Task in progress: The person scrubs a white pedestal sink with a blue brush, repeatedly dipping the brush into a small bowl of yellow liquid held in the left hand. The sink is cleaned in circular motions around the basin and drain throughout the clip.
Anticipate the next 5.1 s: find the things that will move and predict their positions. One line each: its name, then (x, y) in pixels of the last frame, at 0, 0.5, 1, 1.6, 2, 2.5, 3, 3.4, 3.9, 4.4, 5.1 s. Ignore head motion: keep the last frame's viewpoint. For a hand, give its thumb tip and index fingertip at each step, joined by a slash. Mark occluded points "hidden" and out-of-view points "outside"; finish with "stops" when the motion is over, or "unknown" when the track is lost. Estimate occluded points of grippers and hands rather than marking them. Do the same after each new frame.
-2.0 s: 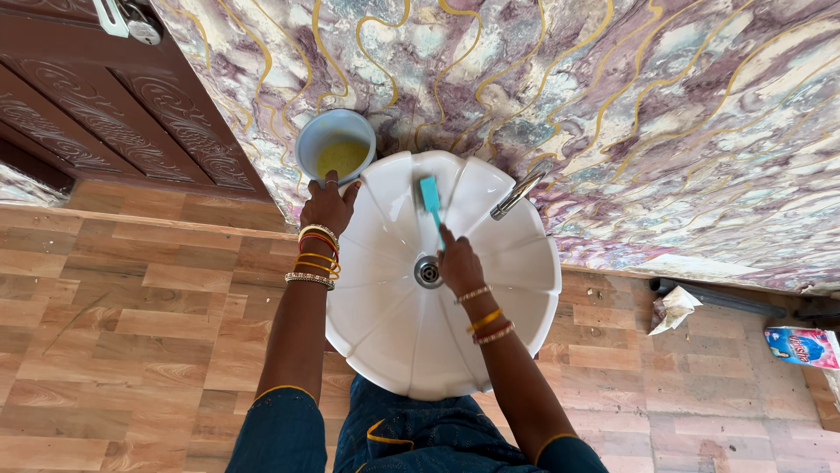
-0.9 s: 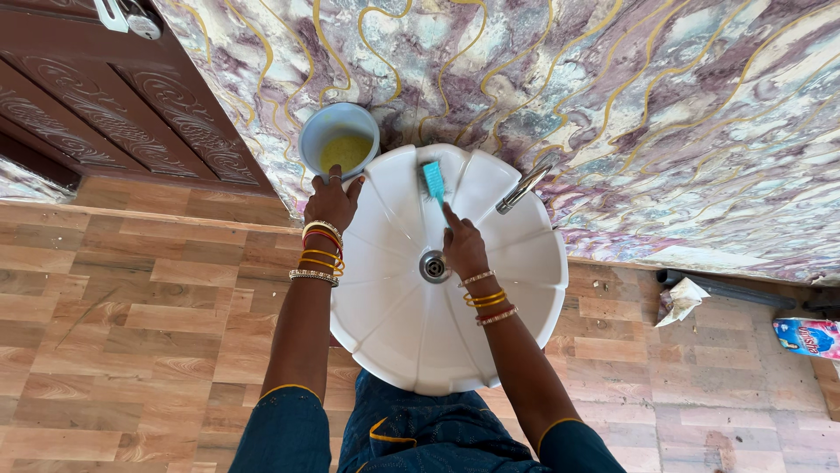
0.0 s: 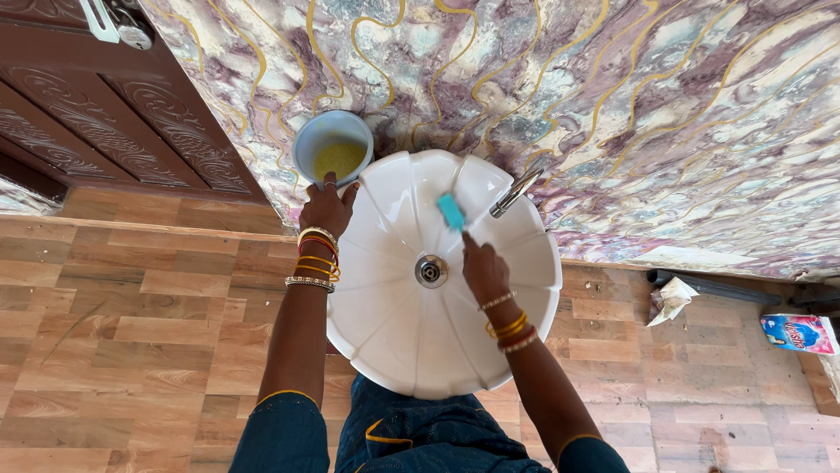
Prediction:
turquoise scrub brush: (462, 230) (488, 238) (504, 239) (474, 259) (525, 279) (526, 285) (525, 306) (458, 347) (395, 349) (365, 330) (405, 268)
right hand: (464, 255)/(462, 236) (486, 264)/(486, 245) (505, 265)/(501, 247) (491, 282)/(482, 259) (528, 295)/(521, 278) (528, 301)/(518, 283) (532, 319)/(517, 301) (475, 358)/(457, 333) (421, 366)/(406, 339) (389, 357)/(377, 325) (402, 290)/(405, 264)

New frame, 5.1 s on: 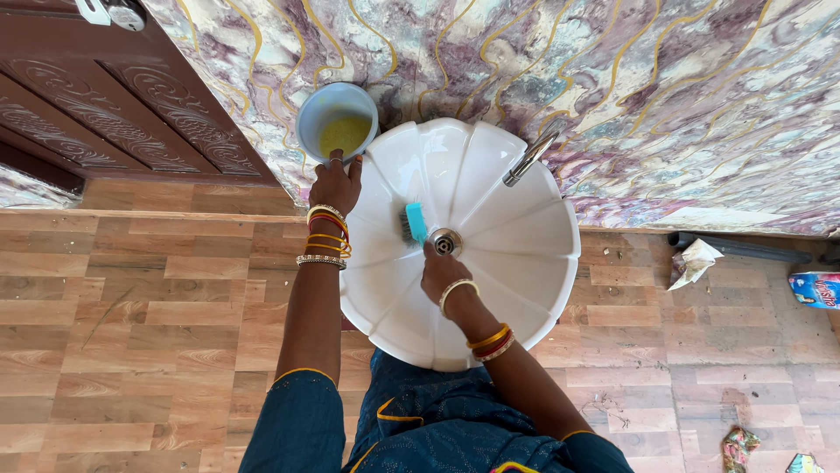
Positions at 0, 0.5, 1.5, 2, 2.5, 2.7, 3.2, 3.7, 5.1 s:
turquoise scrub brush: (424, 242) (435, 252) (455, 245) (460, 243) (461, 247) (511, 189) (531, 201) (514, 253) (461, 314)
right hand: (422, 264)/(423, 238) (433, 274)/(433, 247) (457, 257)/(450, 233) (468, 255)/(457, 232) (466, 262)/(458, 237) (507, 225)/(506, 199) (526, 235)/(523, 210) (528, 265)/(512, 246) (486, 330)/(462, 306)

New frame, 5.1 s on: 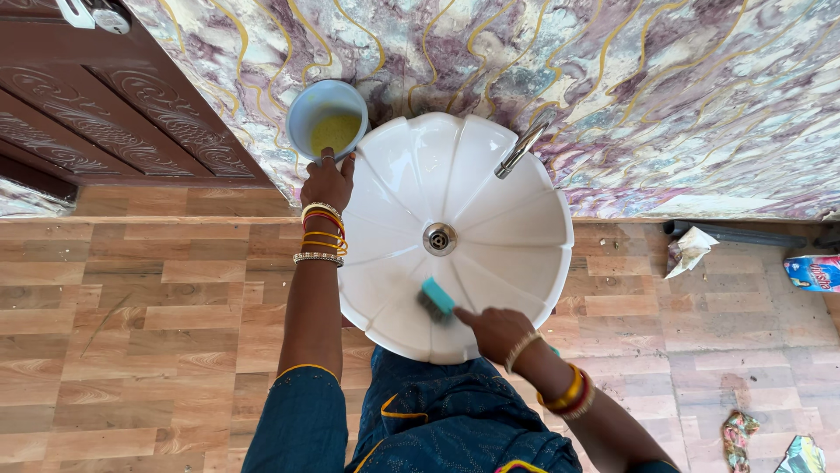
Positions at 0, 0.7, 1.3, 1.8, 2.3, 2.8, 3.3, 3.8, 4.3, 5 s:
turquoise scrub brush: (457, 311) (395, 290) (388, 256) (410, 235) (456, 245) (459, 241) (499, 239) (536, 273) (520, 284) (462, 280)
right hand: (483, 326)/(458, 303) (423, 320)/(407, 279) (402, 293)/(394, 251) (416, 261)/(410, 230) (462, 259)/(450, 236) (470, 250)/(465, 225) (493, 249)/(491, 226) (525, 290)/(520, 263) (514, 294)/(511, 267) (461, 305)/(455, 278)

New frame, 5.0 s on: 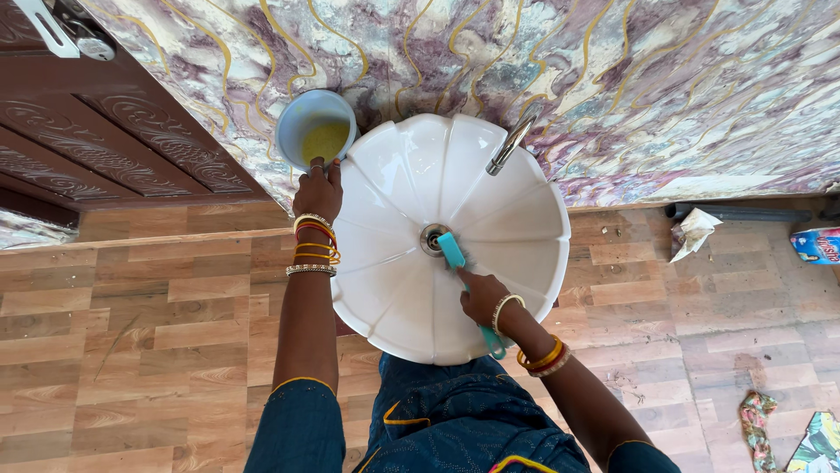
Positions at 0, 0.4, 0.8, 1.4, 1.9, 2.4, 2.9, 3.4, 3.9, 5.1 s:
turquoise scrub brush: (463, 277) (448, 279) (426, 300) (407, 280) (376, 271) (373, 249) (431, 192) (462, 203) (461, 256) (531, 266)
right hand: (465, 303)/(456, 276) (446, 295)/(441, 272) (424, 316)/(416, 291) (401, 294)/(396, 265) (389, 286)/(381, 257) (381, 262)/(372, 234) (436, 220)/(432, 193) (467, 225)/(465, 201) (466, 262)/(464, 236) (533, 268)/(518, 249)

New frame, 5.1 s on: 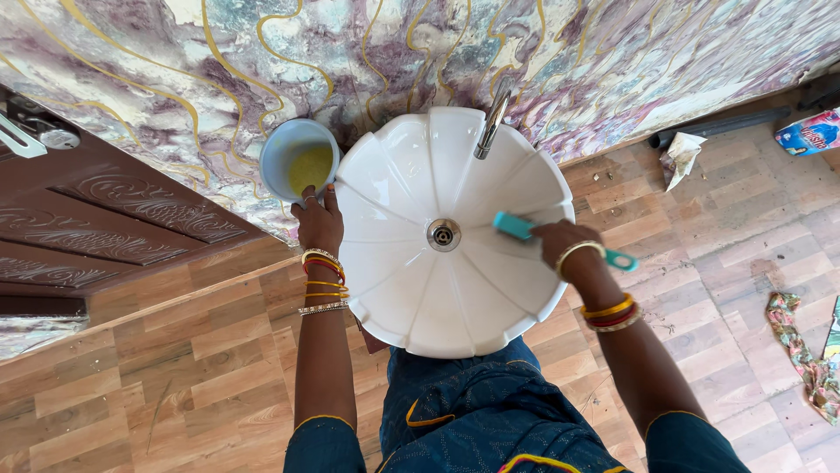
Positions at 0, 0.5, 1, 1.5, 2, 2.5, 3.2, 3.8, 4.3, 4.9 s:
turquoise scrub brush: (546, 238) (529, 252) (477, 273) (454, 271) (439, 257) (405, 251) (400, 226) (449, 215) (459, 226) (513, 176)
right hand: (549, 240)/(529, 225) (533, 255)/(514, 244) (491, 288)/(474, 266) (466, 295)/(448, 267) (445, 277)/(426, 253) (420, 268)/(404, 242) (411, 243)/(398, 223) (456, 225)/(442, 208) (473, 230)/(456, 210) (516, 195)/(504, 175)

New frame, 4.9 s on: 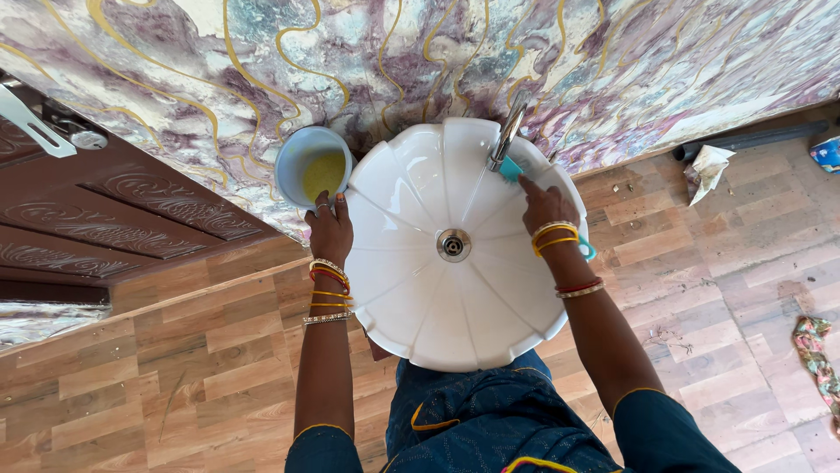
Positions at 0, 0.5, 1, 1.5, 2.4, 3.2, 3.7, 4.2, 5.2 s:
turquoise scrub brush: (528, 188) (544, 202) (540, 252) (517, 258) (453, 294) (402, 297) (411, 262) (425, 241) (431, 185)
right hand: (529, 207)/(518, 187) (549, 220)/(533, 197) (546, 257)/(526, 240) (524, 265)/(509, 254) (462, 312)/(444, 282) (430, 319)/(408, 285) (429, 281)/(410, 252) (433, 258)/(421, 235) (442, 212)/(435, 186)

